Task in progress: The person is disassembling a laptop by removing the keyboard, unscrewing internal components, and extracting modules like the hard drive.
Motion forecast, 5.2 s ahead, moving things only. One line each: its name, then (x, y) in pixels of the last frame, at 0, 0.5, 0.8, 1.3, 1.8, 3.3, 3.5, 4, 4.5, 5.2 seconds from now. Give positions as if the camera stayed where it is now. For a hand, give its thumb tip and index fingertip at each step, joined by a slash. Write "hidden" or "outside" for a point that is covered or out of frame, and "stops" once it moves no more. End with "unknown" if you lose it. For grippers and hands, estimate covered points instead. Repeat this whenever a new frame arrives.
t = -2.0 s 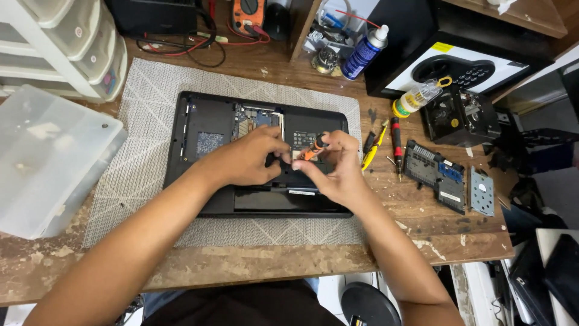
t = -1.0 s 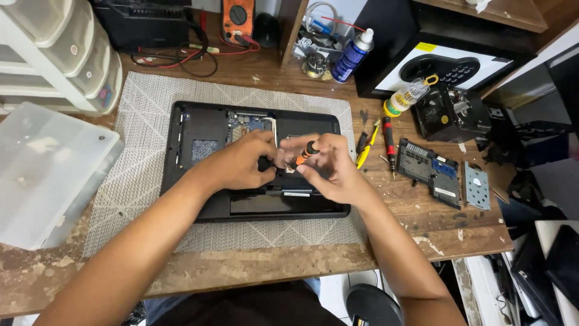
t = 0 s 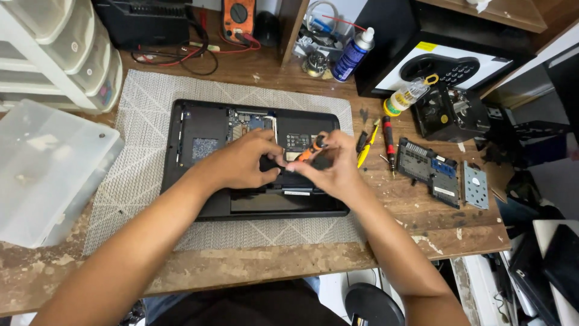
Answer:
orange and black screwdriver: (310, 152) (301, 159) (295, 159) (300, 157) (363, 126) (368, 165) stops
blue RAM module: (444, 168) (444, 168) (444, 168) (444, 168) (444, 168) (444, 168) (444, 168) hidden hidden (435, 132)
left hand: (275, 173)/(277, 169) (275, 175)/(277, 168) (275, 174)/(278, 171) (277, 175)/(280, 172) (289, 177)/(281, 169) (365, 162)/(360, 158) (381, 155)/(376, 152) (371, 156)/(370, 154) (370, 157)/(367, 160) (383, 129)/(379, 129)
right hand: (297, 165)/(327, 143) (290, 171)/(307, 148) (286, 172)/(306, 149) (285, 173)/(310, 143) (351, 131)/(368, 96) (367, 155)/(370, 130) (374, 155)/(373, 127) (422, 148)/(436, 146) (424, 159)/(451, 150) (421, 133)/(443, 119)

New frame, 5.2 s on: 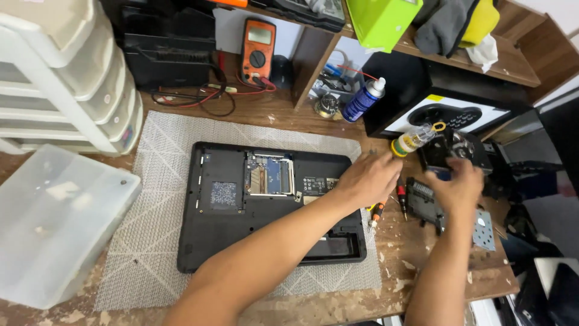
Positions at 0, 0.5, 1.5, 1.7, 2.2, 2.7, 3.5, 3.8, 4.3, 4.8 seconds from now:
blue RAM module: (442, 174) (399, 166) (298, 158) (290, 156) (278, 159) (280, 172) stops
left hand: (397, 174)/(393, 173) (383, 167)/(386, 160) (288, 173)/(289, 153) (289, 181)/(283, 155) (276, 161)/(276, 142) (278, 171)/(282, 153) (273, 171)/(274, 155) (272, 171)/(275, 157) (274, 170)/(276, 154) (274, 185)/(285, 150)
right hand: (429, 174)/(449, 162) (383, 175)/(405, 154) (290, 169)/(302, 144) (282, 165)/(294, 144) (314, 146)/(315, 147) (306, 154)/(308, 153) (304, 157)/(304, 156) (303, 157)/(303, 156) stops

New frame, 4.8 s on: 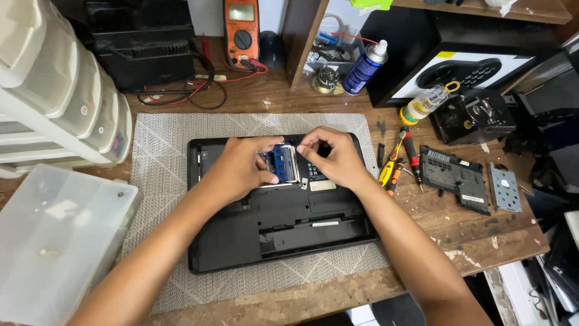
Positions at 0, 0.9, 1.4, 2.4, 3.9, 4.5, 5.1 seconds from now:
translucent screw organizer box lid: (61, 240) (61, 240) (61, 240) (61, 240) (45, 157) (20, 143) (23, 152)
left hand: (274, 178)/(282, 139) (274, 177)/(283, 144) (271, 172)/(286, 147) (272, 200)/(286, 185) outside outside (284, 165)/(283, 153)
right hand: (300, 149)/(300, 147) (296, 152)/(297, 147) (297, 156)/(298, 151) (296, 161)/(297, 155) (301, 156)/(304, 155) (299, 161)/(299, 159) (302, 162)/(304, 155)

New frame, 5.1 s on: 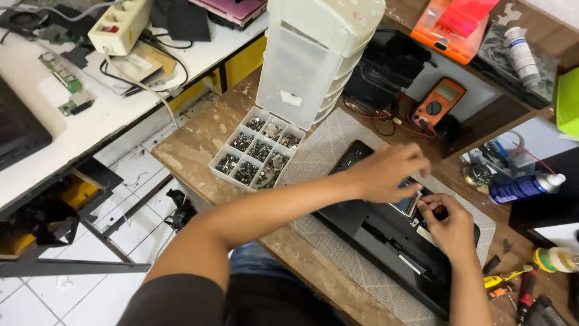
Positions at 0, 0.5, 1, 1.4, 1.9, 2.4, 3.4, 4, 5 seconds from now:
hard drive in perforated silver caddy: outside outside outside outside outside outside outside (464, 229) (392, 173)
left hand: (417, 187)/(424, 179) (394, 183)/(400, 177) (394, 198)/(405, 195) (391, 196)/(401, 193) (395, 196)/(423, 184) (449, 261)/(476, 259) (444, 244)/(459, 244) (401, 158)/(410, 153) (358, 164)/(377, 162)
right hand: (419, 205)/(424, 202) (424, 204)/(425, 202) (427, 200)/(427, 198) (426, 203)/(426, 200) (431, 203)/(433, 199) (514, 295)/(522, 295) outside (458, 257)/(494, 242) (403, 193)/(416, 171)

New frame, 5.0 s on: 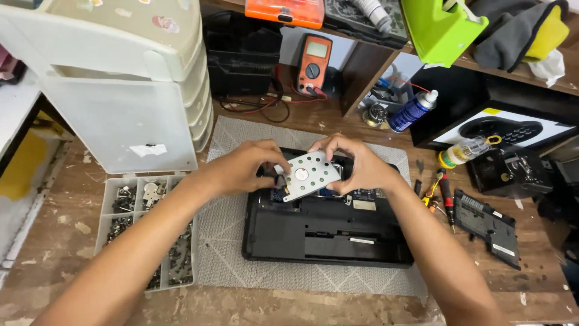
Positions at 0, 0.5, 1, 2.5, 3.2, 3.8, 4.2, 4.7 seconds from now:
hard drive in perforated silver caddy: (308, 175) (296, 177) (283, 172) (281, 179) stops
left hand: (272, 185)/(288, 174) (276, 178)/(277, 183) (279, 186)/(280, 190) (279, 199)/(281, 202) (282, 202)/(281, 206) (303, 212)/(300, 205) (348, 222)/(341, 219) (259, 197)/(263, 201)
right hand: (328, 190)/(329, 162) (316, 185)/(309, 161) (301, 158)/(293, 146) (291, 167)/(287, 156) (291, 160)/(288, 159) (409, 178)/(403, 169) (424, 222)/(438, 195) (433, 221)/(456, 175)

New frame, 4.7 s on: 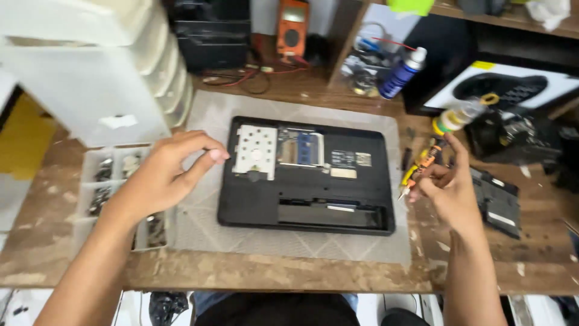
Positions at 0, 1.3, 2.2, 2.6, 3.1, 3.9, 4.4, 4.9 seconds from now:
orange and black screwdriver: (424, 164) (147, 202) (150, 191) (155, 162) (171, 152) (175, 150) (172, 151) (157, 184)
left hand: (219, 154)/(227, 160) (97, 197)/(104, 193) (119, 201)/(120, 194) (116, 207)/(116, 199) (138, 205)/(130, 189) (141, 192)/(136, 189) (131, 191)/(128, 188) (122, 206)/(124, 199)
right hand: (420, 184)/(445, 134) (160, 209)/(133, 176) (157, 200)/(141, 162) (159, 172)/(172, 120) (176, 161)/(195, 107) (168, 165)/(200, 107) (167, 166)/(195, 110) (162, 196)/(151, 149)

